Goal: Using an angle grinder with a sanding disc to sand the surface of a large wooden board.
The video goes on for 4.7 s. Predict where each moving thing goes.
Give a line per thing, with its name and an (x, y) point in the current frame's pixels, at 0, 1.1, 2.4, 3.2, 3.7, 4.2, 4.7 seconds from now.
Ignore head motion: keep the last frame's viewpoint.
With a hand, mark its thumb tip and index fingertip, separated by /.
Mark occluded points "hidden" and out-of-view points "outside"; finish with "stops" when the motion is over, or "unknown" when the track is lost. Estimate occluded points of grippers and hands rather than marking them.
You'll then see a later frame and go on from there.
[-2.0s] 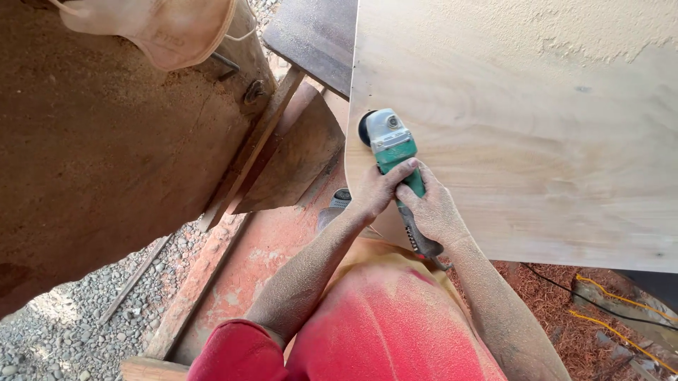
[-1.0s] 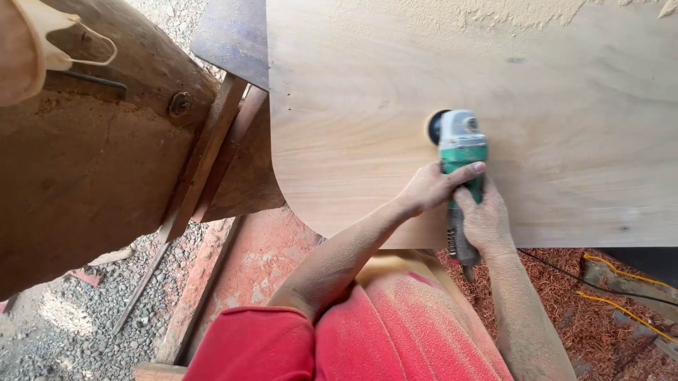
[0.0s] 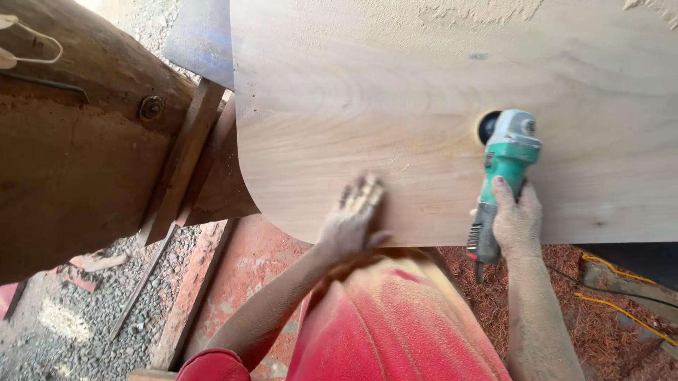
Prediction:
green and silver angle grinder: (504, 173) (318, 157) (289, 150) (408, 155) (506, 171) (442, 173) (340, 173)
left hand: (389, 230)/(372, 185) (323, 157)/(336, 165) (293, 145)/(303, 148) (418, 152)/(416, 160) (524, 177)/(503, 187) (457, 178)/(445, 188) (346, 174)/(351, 178)
right hand: (497, 178)/(500, 176) (310, 172)/(320, 159) (288, 166)/(291, 145) (404, 166)/(414, 156) (503, 177)/(506, 175) (439, 184)/(441, 181) (338, 189)/(348, 173)

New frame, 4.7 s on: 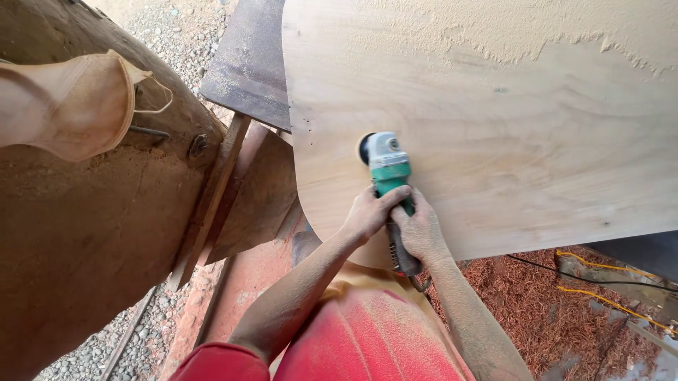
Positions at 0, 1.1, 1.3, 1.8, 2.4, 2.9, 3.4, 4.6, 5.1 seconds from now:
green and silver angle grinder: (393, 189) (544, 182) (568, 182) (542, 174) (452, 160) (404, 160) (470, 154) (489, 140) (402, 142)
left hand: (404, 190)/(401, 194) (565, 182)/(540, 190) (594, 186)/(561, 191) (569, 175)/(537, 181) (469, 158)/(455, 168) (415, 154)/(409, 161) (486, 150)/(474, 157) (510, 138)/(488, 154) (415, 138)/(409, 149)
right hand: (393, 205)/(398, 190) (541, 192)/(538, 189) (567, 189)/(562, 186) (540, 183)/(538, 179) (451, 173)/(452, 165) (408, 174)/(409, 157) (469, 168)/(472, 155) (487, 147)/(484, 148) (402, 155)/(402, 149)

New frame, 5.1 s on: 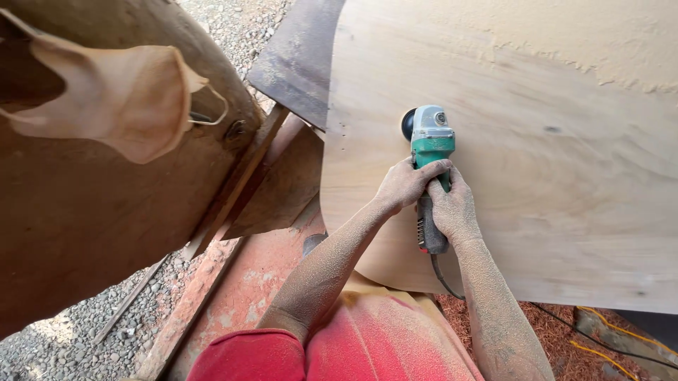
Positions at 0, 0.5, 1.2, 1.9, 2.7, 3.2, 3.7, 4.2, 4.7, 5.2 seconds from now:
green and silver angle grinder: (432, 164) (367, 151) (429, 160) (561, 194) (569, 219) (499, 194) (413, 184) (420, 183) (548, 202) (610, 261)
left hand: (447, 163)/(437, 172) (376, 148)/(376, 152) (444, 157)/(435, 164) (587, 197)/(554, 200) (594, 224)/(557, 223) (521, 196)/(495, 202) (426, 184)/(417, 188) (432, 179)/(423, 184) (569, 203)/(542, 206) (645, 275)/(604, 265)
right hand: (429, 177)/(430, 170) (368, 166)/(369, 153) (428, 171)/(432, 160) (559, 203)/(554, 201) (568, 225)/(562, 222) (495, 202)/(494, 197) (412, 198)/(413, 186) (420, 195)/(423, 181) (542, 213)/(541, 206) (602, 270)/(603, 259)

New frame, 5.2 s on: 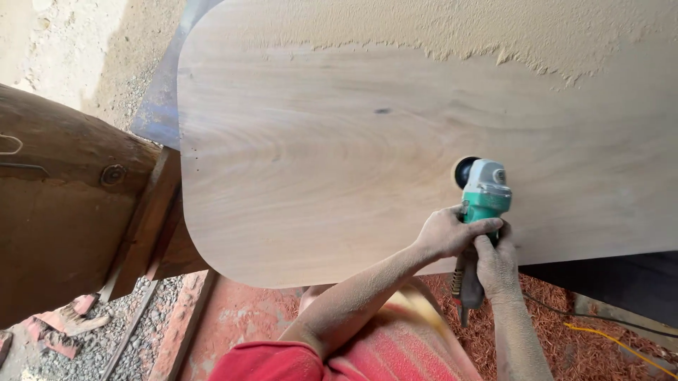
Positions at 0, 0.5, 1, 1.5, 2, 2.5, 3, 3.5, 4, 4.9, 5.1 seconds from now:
green and silver angle grinder: (481, 217) (430, 196) (343, 199) (250, 207) (390, 232) (441, 283) (307, 338) (345, 338) (392, 329) (531, 314) (559, 309)
left hand: (497, 223)/(479, 222) (439, 197)/(431, 202) (343, 198)/(346, 202) (250, 203)/(262, 203) (324, 234)/(322, 222) (457, 293)/(463, 284) (311, 336)/(333, 314) (357, 349)/(362, 332) (407, 341)/(406, 328) (555, 325)/(544, 319) (585, 322)/(571, 316)
right hand: (477, 228)/(485, 216) (426, 208)/(434, 196) (344, 213)/(351, 195) (253, 221)/(258, 196) (379, 241)/(389, 232) (446, 310)/(467, 278) (321, 368)/(319, 315) (352, 368)/(351, 324) (398, 354)/(400, 312) (528, 334)/(533, 307) (554, 326)/(556, 311)

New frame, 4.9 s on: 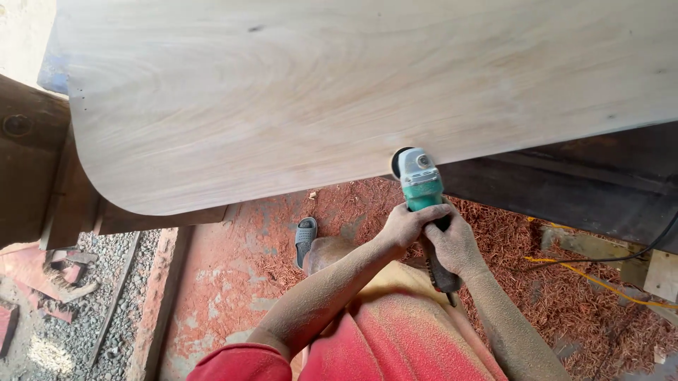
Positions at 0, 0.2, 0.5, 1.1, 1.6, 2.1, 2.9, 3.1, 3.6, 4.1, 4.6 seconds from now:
green and silver angle grinder: (427, 206) (456, 198) (494, 178) (480, 189) (405, 205) (445, 203) (549, 191) (571, 184) (611, 157) (540, 161) (458, 168)
left hand: (442, 207)/(440, 209) (473, 200)/(468, 203) (515, 180)/(502, 181) (496, 180)/(483, 191) (412, 200)/(418, 202) (456, 198)/(457, 203) (575, 186)/(558, 196) (598, 178)/(571, 195) (645, 157)/(611, 173) (567, 157)/(545, 177) (474, 162)/(468, 177)
right hand: (426, 226)/(433, 202) (454, 216)/(459, 204) (491, 187)/(494, 180) (477, 202)/(483, 185) (410, 224)/(416, 195) (445, 221)/(454, 194) (546, 206)/(550, 194) (568, 196)/(569, 186) (612, 158)/(603, 158) (541, 170)/(540, 162) (459, 179)/(461, 166)

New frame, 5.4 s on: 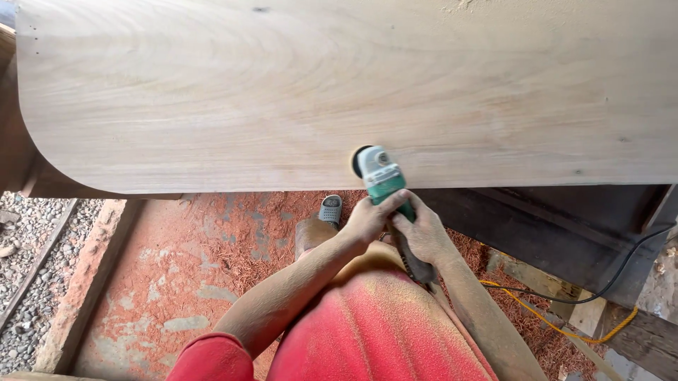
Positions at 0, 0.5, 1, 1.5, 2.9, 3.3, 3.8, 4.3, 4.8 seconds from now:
green and silver angle grinder: (390, 197) (423, 190) (469, 189) (516, 182) (447, 189) (367, 190) (320, 187) (377, 192) (419, 192)
left hand: (403, 196)/(404, 206) (434, 184)/(430, 196) (485, 184)/(478, 197) (536, 177)/(524, 192) (465, 188)/(449, 199) (375, 187)/(374, 196) (322, 179)/(328, 186) (384, 187)/(386, 194) (429, 187)/(430, 195)
right hand: (393, 215)/(396, 195) (424, 206)/(430, 185) (469, 205)/(474, 187) (515, 197)/(515, 185) (445, 196)/(447, 189) (367, 204)/(373, 192) (321, 203)/(328, 183) (379, 209)/(386, 188) (417, 208)/(424, 191)

